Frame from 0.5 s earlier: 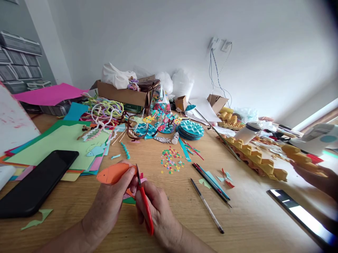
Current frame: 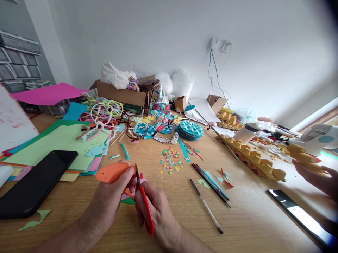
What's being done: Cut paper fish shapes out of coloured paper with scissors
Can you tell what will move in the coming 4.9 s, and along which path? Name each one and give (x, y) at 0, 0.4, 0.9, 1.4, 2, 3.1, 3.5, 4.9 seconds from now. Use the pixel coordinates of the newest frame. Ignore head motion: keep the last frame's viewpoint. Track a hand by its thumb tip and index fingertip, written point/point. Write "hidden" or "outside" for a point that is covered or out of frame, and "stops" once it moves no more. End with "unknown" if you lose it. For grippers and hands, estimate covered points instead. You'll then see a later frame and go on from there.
orange paper fish: (112, 172) (113, 168) (110, 158) (116, 157) (95, 148) (107, 159) (112, 161) (119, 162)
red-handled scissors: (143, 195) (144, 195) (151, 187) (152, 247) (156, 238) stops
orange paper offcut: (128, 192) (128, 192) (134, 198) (134, 198) (136, 198) (225, 176) stops
left hand: (136, 168)/(134, 175) (138, 166)/(136, 175) (132, 159)/(130, 163) (129, 160)/(126, 162) (107, 150)/(107, 151) (115, 160)/(112, 159) (115, 160)/(113, 162) (115, 161)/(114, 162)
right hand: (134, 188)/(140, 206) (135, 188)/(141, 206) (141, 180)/(146, 195) (157, 246)/(161, 244) (149, 208)/(148, 206) (225, 178)/(225, 179) (185, 177)/(183, 182) (120, 250)/outside

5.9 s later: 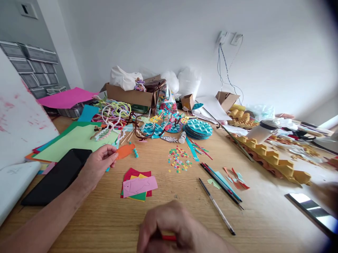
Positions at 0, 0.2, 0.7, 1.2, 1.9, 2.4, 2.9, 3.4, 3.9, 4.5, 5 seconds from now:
orange paper fish: (125, 150) (120, 148) (111, 139) (108, 143) (108, 149) stops
red-handled scissors: (169, 238) (169, 238) (169, 238) (169, 238) (169, 238) (169, 238) (169, 238) (170, 234) (198, 205) (201, 198) (201, 198)
pink paper with fish outline: (140, 186) (140, 186) (140, 186) (140, 186) (140, 186) (141, 185) (140, 172) (140, 166) (147, 175) (157, 213) (157, 218)
clear pen with black ends: (217, 206) (217, 206) (217, 206) (217, 206) (217, 206) (217, 206) (217, 206) (217, 206) (217, 206) (223, 198) hidden
left hand: (120, 154)/(117, 153) (115, 150)/(111, 149) (106, 143)/(101, 142) (100, 144)/(102, 144) (125, 167)/(125, 167) (128, 189)/(131, 184) (134, 178)/(134, 174) (138, 173)/(137, 157) (140, 180)/(137, 181) (142, 211)/(144, 213) (139, 221)/(146, 223)
right hand: outside (158, 199)/(150, 203) (161, 197)/(154, 201) (161, 197)/(152, 200) (160, 204)/(155, 206) (161, 195)/(156, 197) (190, 186)/(188, 184) (177, 237)/(167, 233) (204, 213)/(200, 213) (222, 204)/(213, 200) (195, 212)/(192, 207)

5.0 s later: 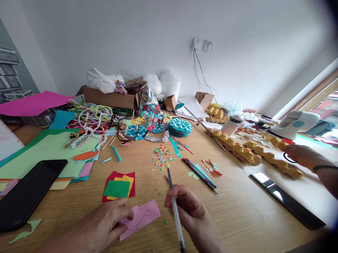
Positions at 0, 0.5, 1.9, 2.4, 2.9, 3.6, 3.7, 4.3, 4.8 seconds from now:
clear pen with black ends: (176, 209) (175, 217) (162, 231) (157, 232) (160, 236) (154, 240) stops
left hand: (122, 225)/(130, 225) (127, 225)/(134, 233) unknown
right hand: (171, 203)/(169, 200) (162, 204)/(162, 213) (151, 224)/(145, 223) (147, 225)/(143, 227) (150, 227)/(144, 228) (147, 230)/(139, 231) stops

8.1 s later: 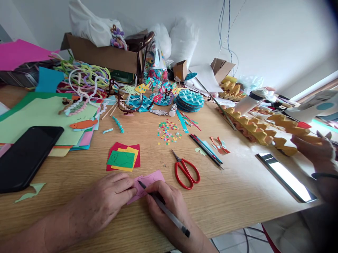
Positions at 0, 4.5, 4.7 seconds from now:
clear pen with black ends: (164, 207) (177, 204) (178, 221)
right hand: (150, 194)/(145, 196) (162, 193)/(157, 193) (161, 207)/(155, 208)

